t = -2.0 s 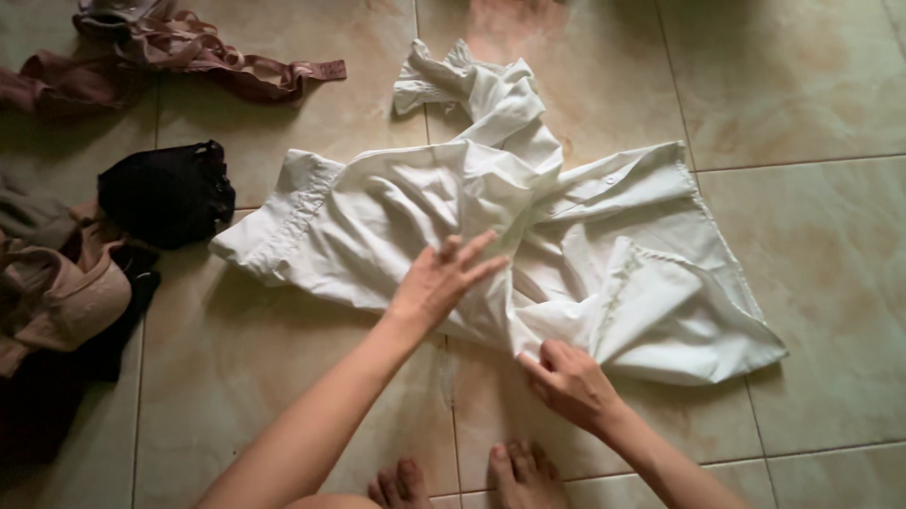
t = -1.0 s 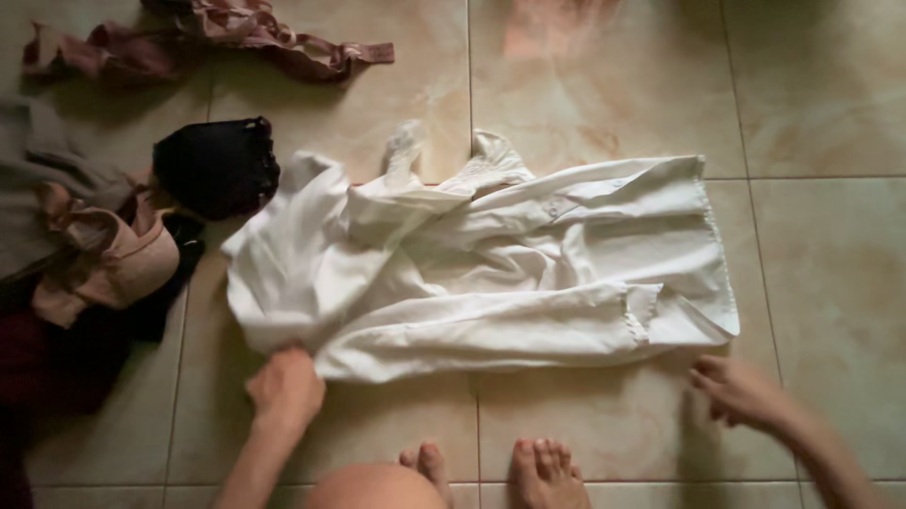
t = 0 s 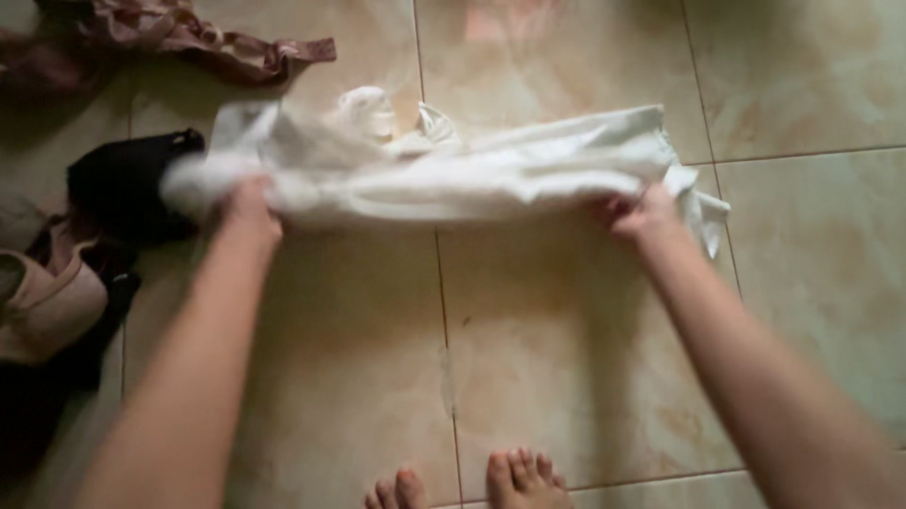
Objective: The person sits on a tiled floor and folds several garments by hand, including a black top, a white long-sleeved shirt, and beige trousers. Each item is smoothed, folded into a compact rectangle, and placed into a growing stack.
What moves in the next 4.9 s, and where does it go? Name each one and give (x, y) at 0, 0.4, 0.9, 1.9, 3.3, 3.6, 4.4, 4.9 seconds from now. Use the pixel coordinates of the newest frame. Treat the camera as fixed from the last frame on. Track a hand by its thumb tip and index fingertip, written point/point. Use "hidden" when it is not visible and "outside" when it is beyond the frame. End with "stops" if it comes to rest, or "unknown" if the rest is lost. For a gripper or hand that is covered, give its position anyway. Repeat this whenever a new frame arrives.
white long-sleeved shirt: (446, 173) (630, 34) (493, 150) (519, 231) (526, 248) (523, 243) (491, 282) (484, 279)
left hand: (280, 165)/(232, 132) (270, 8)/outside (279, 251)/(246, 248) (254, 297)/(233, 302) (216, 295)/(160, 291) (307, 288)/(256, 286) (261, 330)/(235, 340) (237, 345)/(216, 353)
right hand: (638, 163)/(618, 160) outside (695, 224)/(684, 224) (672, 357)/(674, 347) (686, 414)/(689, 405) (694, 419)/(696, 409) (718, 449)/(733, 457) (704, 304)/(725, 310)

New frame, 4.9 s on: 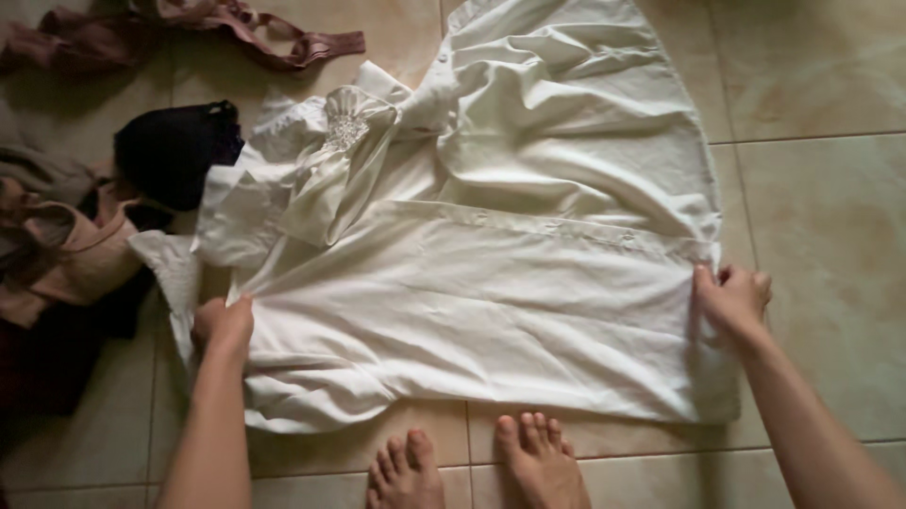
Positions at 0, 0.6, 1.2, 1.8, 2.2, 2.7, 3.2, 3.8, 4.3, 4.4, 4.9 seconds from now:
white long-sleeved shirt: (481, 240) (482, 261) (474, 229) (478, 234) (480, 236) (486, 236) (486, 208) (485, 269) (480, 266) (487, 268) (467, 272)
left hand: (250, 298)/(232, 306) (256, 315)/(222, 322) (432, 133)/(410, 116) (461, 184)/(469, 147) (234, 186)/(226, 174) (342, 132)/(360, 84) (251, 16)/(248, 1) (302, 244)/(277, 228) (281, 263)/(274, 257) (272, 253)/(263, 266) (290, 227)/(289, 230)
right hand: (699, 267)/(721, 275) (733, 294)/(779, 283) (513, 158)/(519, 130) (527, 80)/(466, 85) (523, 79)/(539, 80) (670, 48)/(681, 46) (623, 195)/(633, 182) (642, 289)/(647, 271) (664, 319)/(654, 304) (657, 321)/(653, 307) (498, 264)/(478, 244)

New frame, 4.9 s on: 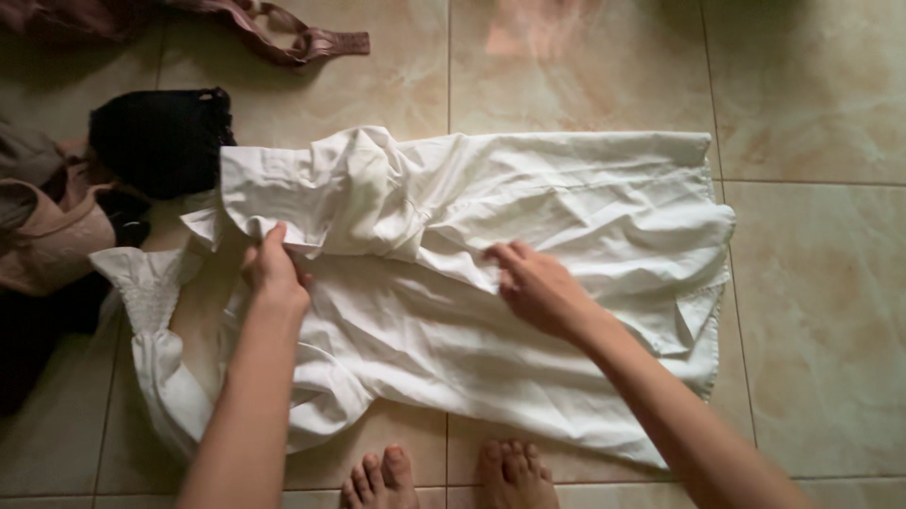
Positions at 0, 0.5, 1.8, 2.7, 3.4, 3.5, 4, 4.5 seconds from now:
white long-sleeved shirt: (467, 283) (479, 291) (478, 269) (474, 276) (489, 257) stops
left hand: (282, 221)/(281, 224) (270, 183)/(292, 176) (308, 191)/(318, 191) (301, 164)/(305, 166) (297, 175)/(300, 170) (299, 185)/(293, 181) (269, 195)/(248, 193) (303, 180)/(199, 174)
right hand: (502, 278)/(483, 256) (392, 239)/(379, 230) (572, 202)/(589, 188) (660, 316)/(657, 321) (486, 471)/(495, 437) (488, 472)/(495, 437) (492, 468)/(491, 433) (492, 463)/(489, 430)

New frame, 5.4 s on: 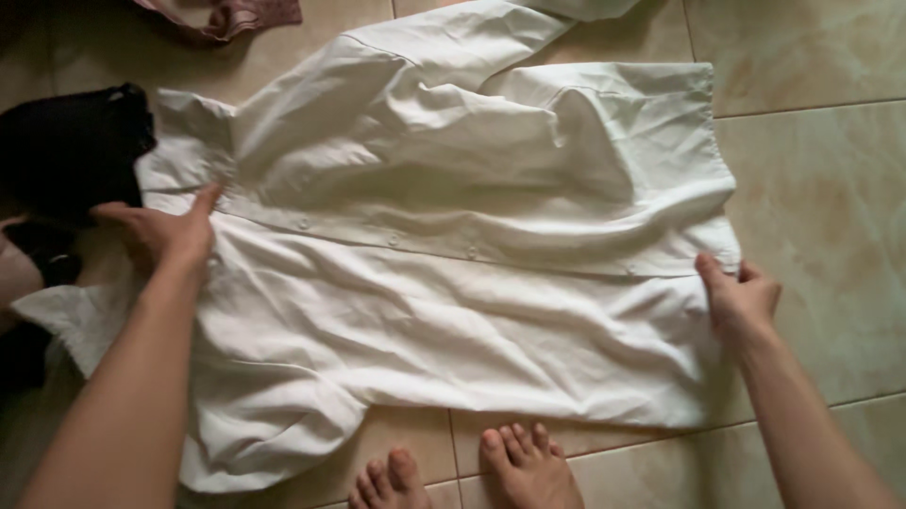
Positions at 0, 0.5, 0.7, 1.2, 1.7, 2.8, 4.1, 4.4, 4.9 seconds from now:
white long-sleeved shirt: (460, 254) (474, 257) (483, 251) (486, 264) (505, 289) (531, 282) (541, 234) (546, 235) (561, 226)
left hand: (218, 192)/(90, 212) (229, 193)/(119, 209) (203, 224)/(113, 246) (251, 388)/(213, 398) (241, 460)/(228, 456) (357, 121)/(314, 95) (323, 17)/(326, 11) (336, 17)/outside (328, 27)/(278, 2)
right hand: (506, 465)/(494, 433) (726, 268)/(754, 281) (756, 288)/(779, 314) (715, 397)/(741, 419) (785, 399)/(799, 404) (758, 125)/(769, 112) (796, 62)/(776, 72) (796, 46)/(773, 57) (794, 78)/(785, 91)

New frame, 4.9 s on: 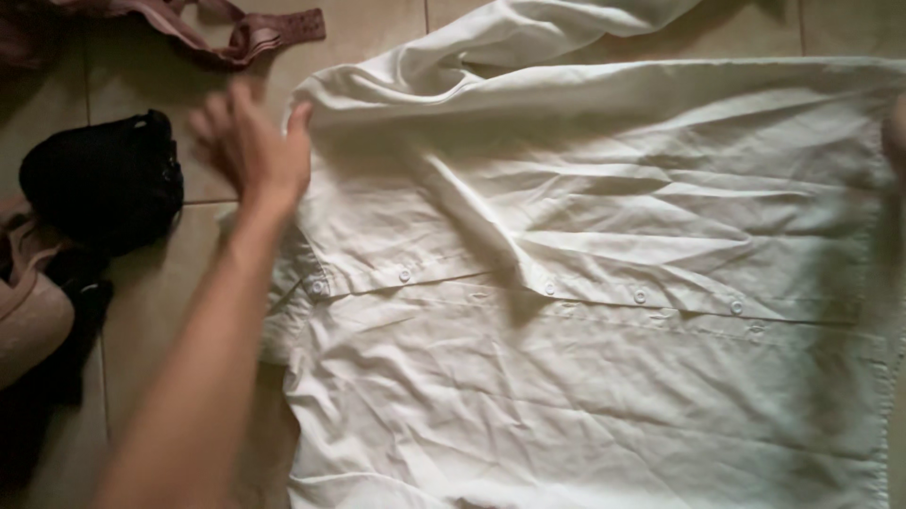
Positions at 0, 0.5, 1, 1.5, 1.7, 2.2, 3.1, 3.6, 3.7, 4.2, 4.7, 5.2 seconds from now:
white long-sleeved shirt: (580, 290) (567, 304) (569, 305) (566, 305) (575, 310) (563, 307) (572, 309) (566, 316) (565, 316) (574, 308) (568, 328) (575, 324)
left hand: (309, 105)/(256, 87) (312, 260)/(291, 278) (340, 295)/(295, 264) (307, 300)/(264, 258) (316, 304)/(278, 256) (311, 305)/(266, 262) (332, 319)/(320, 271) (335, 297)/(306, 255) (352, 297)/(328, 251) (385, 293)/(369, 232) (363, 300)/(343, 238) (373, 368)/(350, 315)
right hand: (877, 96)/(866, 109) (850, 265)/(871, 277) (829, 273)/(872, 291) (848, 284)/(868, 296) (888, 276)/outside (861, 284)/(904, 290) (896, 282)/outside (879, 262)/(889, 248) (826, 256)/(852, 220) (842, 239)/(884, 199) (899, 316)/outside (837, 371)/(888, 335)

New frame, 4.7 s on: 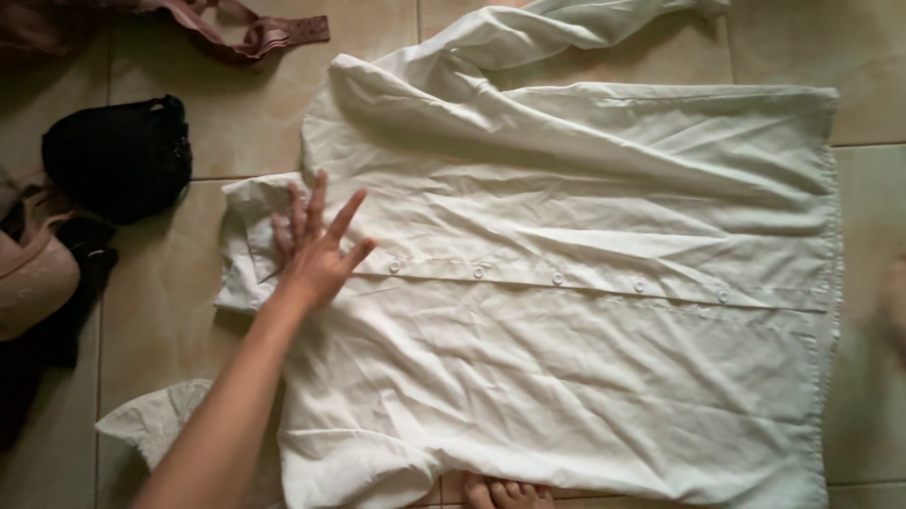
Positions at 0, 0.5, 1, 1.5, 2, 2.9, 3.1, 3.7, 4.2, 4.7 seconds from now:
white long-sleeved shirt: (555, 280) (561, 279) (563, 281) (558, 273) (559, 283) (557, 280) (558, 285) (558, 287) (550, 246) (544, 261)
left hand: (376, 247)/(363, 192) (380, 311)/(363, 260) (364, 295)/(349, 248) (357, 285)/(340, 239) (255, 332)/(224, 320) (319, 483)/(302, 488) (312, 501)/outside (271, 398)/(291, 415) (307, 261)/(339, 271) (349, 317)/(358, 338)
right hand: (837, 278)/(873, 243) (789, 328)/(830, 298) (836, 328)/outside (856, 299)/(902, 314) (829, 462)/(835, 477) (795, 463)/(779, 455) (809, 456)/(790, 443) (854, 438)/(841, 427) (845, 293)/(839, 286) (566, 368)/(567, 337)

